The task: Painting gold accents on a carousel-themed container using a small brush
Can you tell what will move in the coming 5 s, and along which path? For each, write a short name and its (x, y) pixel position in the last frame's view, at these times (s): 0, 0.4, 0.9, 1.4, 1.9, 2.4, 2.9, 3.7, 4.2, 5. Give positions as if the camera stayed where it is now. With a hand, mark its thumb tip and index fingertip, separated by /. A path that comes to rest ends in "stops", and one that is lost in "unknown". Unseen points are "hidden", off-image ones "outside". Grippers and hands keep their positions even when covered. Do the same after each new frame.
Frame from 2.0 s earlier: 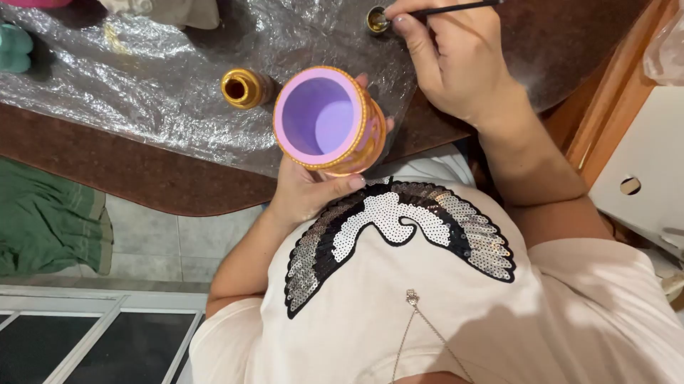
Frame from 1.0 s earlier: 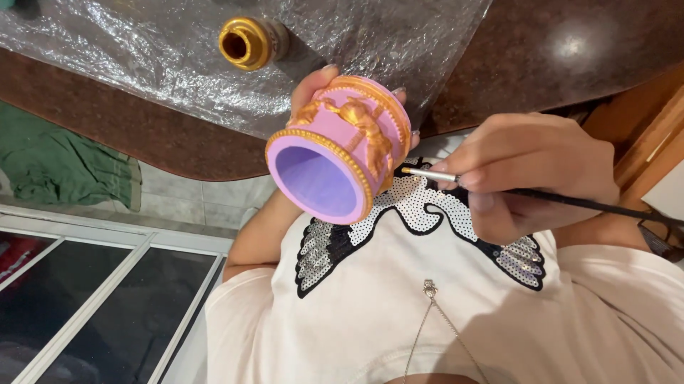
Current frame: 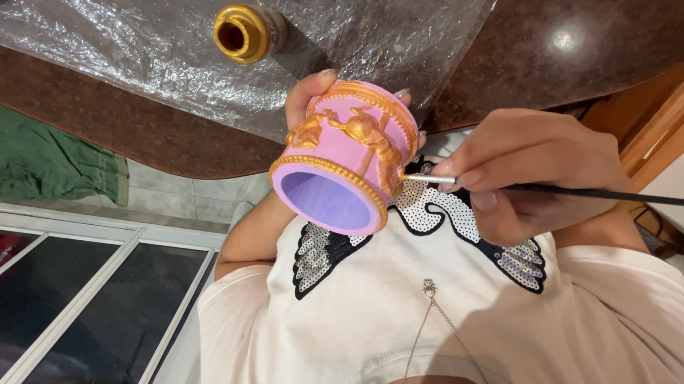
pink and gold carousel container: (344, 157) (345, 157) (346, 155) (347, 155) (347, 155) (348, 161) (362, 187) (354, 209) (358, 207) (361, 207)
thin black-handled paintbrush: (545, 189) (545, 188) (547, 189) (543, 219) (544, 227) (549, 217) (599, 159) (604, 178) (608, 194) (612, 204)
left hand: (330, 76)/(405, 98) (329, 75)/(403, 100) (331, 74)/(404, 96) (332, 73)/(393, 97) (333, 73)/(395, 97) (333, 77)/(408, 103) (317, 122)/(414, 139) (321, 121)/(422, 141) (323, 113)/(420, 140) (330, 109)/(419, 142)
right hand: (474, 189)/(468, 182) (476, 189)/(467, 182) (477, 191)/(467, 183) (470, 208)/(465, 196) (464, 215)/(461, 205) (479, 206)/(477, 197) (521, 183)/(521, 167) (480, 217)/(500, 193) (484, 218)/(500, 201) (485, 222)/(504, 211)

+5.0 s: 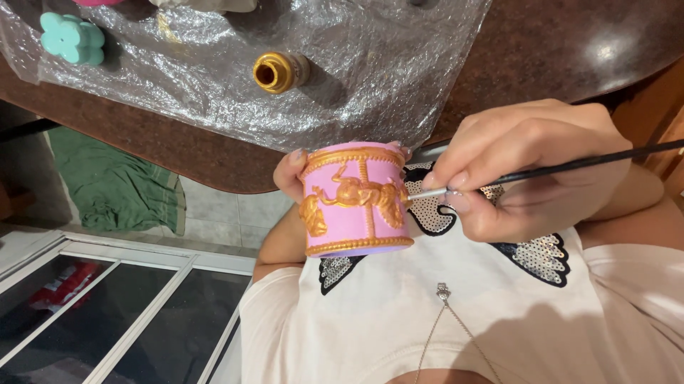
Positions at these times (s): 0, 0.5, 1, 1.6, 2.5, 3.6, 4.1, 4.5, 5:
pink and gold carousel container: (357, 199) (356, 200) (357, 199) (357, 198) (392, 142) (391, 109) stops
thin black-handled paintbrush: (549, 170) (545, 173) (546, 175) (550, 185) (612, 190) (530, 200) (532, 198) (543, 190) (547, 192)
left hand: (327, 118)/(405, 141) (328, 114)/(403, 140) (332, 113)/(404, 140) (333, 112)/(400, 144) (391, 229)/(435, 194) (378, 192)/(434, 139) (378, 192)/(433, 143) (375, 194)/(435, 148) (375, 198)/(436, 156)
right hand: (449, 197)/(460, 184) (446, 195)/(456, 184) (448, 198)/(461, 186) (453, 204)/(464, 191) (548, 167)/(558, 165) (461, 166)/(463, 163) (464, 161)/(466, 163) (472, 158)/(478, 164) (473, 157)/(478, 161)

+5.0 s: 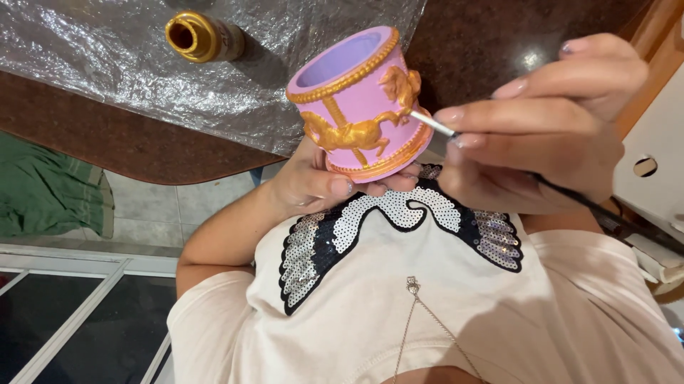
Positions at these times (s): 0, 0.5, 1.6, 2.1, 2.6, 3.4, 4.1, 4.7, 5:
pink and gold carousel container: (360, 105) (347, 86) (343, 73) (332, 83) (322, 75) (306, 75) (311, 73) stops
thin black-handled paintbrush: (529, 174) (580, 212) (523, 353) hidden hidden (439, 97) (437, 88) stops
left hand: (348, 191)/(401, 152) (363, 175)/(388, 106) (367, 159)/(385, 96) (364, 156)/(370, 96) (356, 148)/(366, 90) (343, 130)/(343, 82) (347, 131)/(339, 75) stops
right hand: (459, 143)/(464, 146) (529, 191)/(549, 188) (435, 155)/(424, 158) outside unknown

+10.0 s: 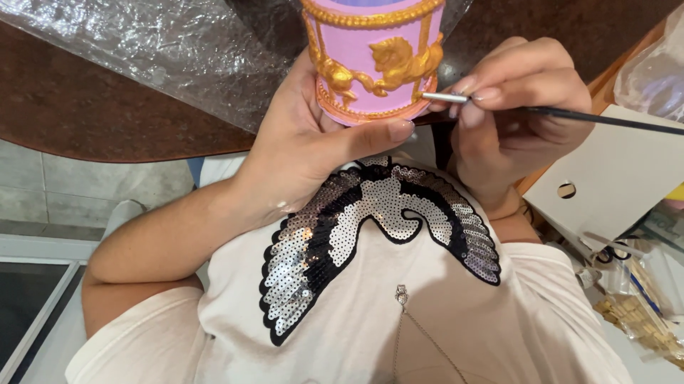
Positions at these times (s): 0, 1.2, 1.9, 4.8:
pink and gold carousel container: (374, 55) (373, 55) (392, 79) (389, 50)
thin black-handled paintbrush: (553, 112) (553, 114) (618, 115) hidden
left hand: (409, 135)/(388, 52) (408, 134)/(386, 51) (392, 184)/(406, 86) (378, 135)/(385, 66)
right hand: (470, 94)/(489, 102) (472, 100)/(486, 107) (614, 95)/(639, 48) unknown

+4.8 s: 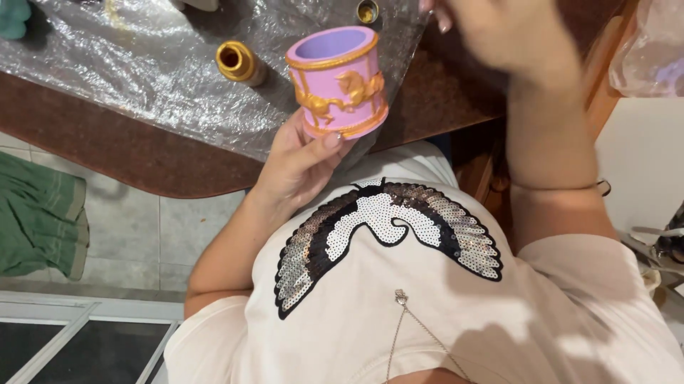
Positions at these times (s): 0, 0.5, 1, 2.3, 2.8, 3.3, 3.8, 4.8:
pink and gold carousel container: (338, 83) (335, 79) (337, 86) (337, 86) (346, 96) stops
thin black-handled paintbrush: hidden hidden hidden (428, 167) (398, 57) (393, 75) (401, 73) (421, 75)
left hand: (341, 141)/(345, 95) (328, 128)/(355, 98) (342, 142)/(351, 97) (353, 141)/(343, 96) (334, 134)/(366, 112) stops

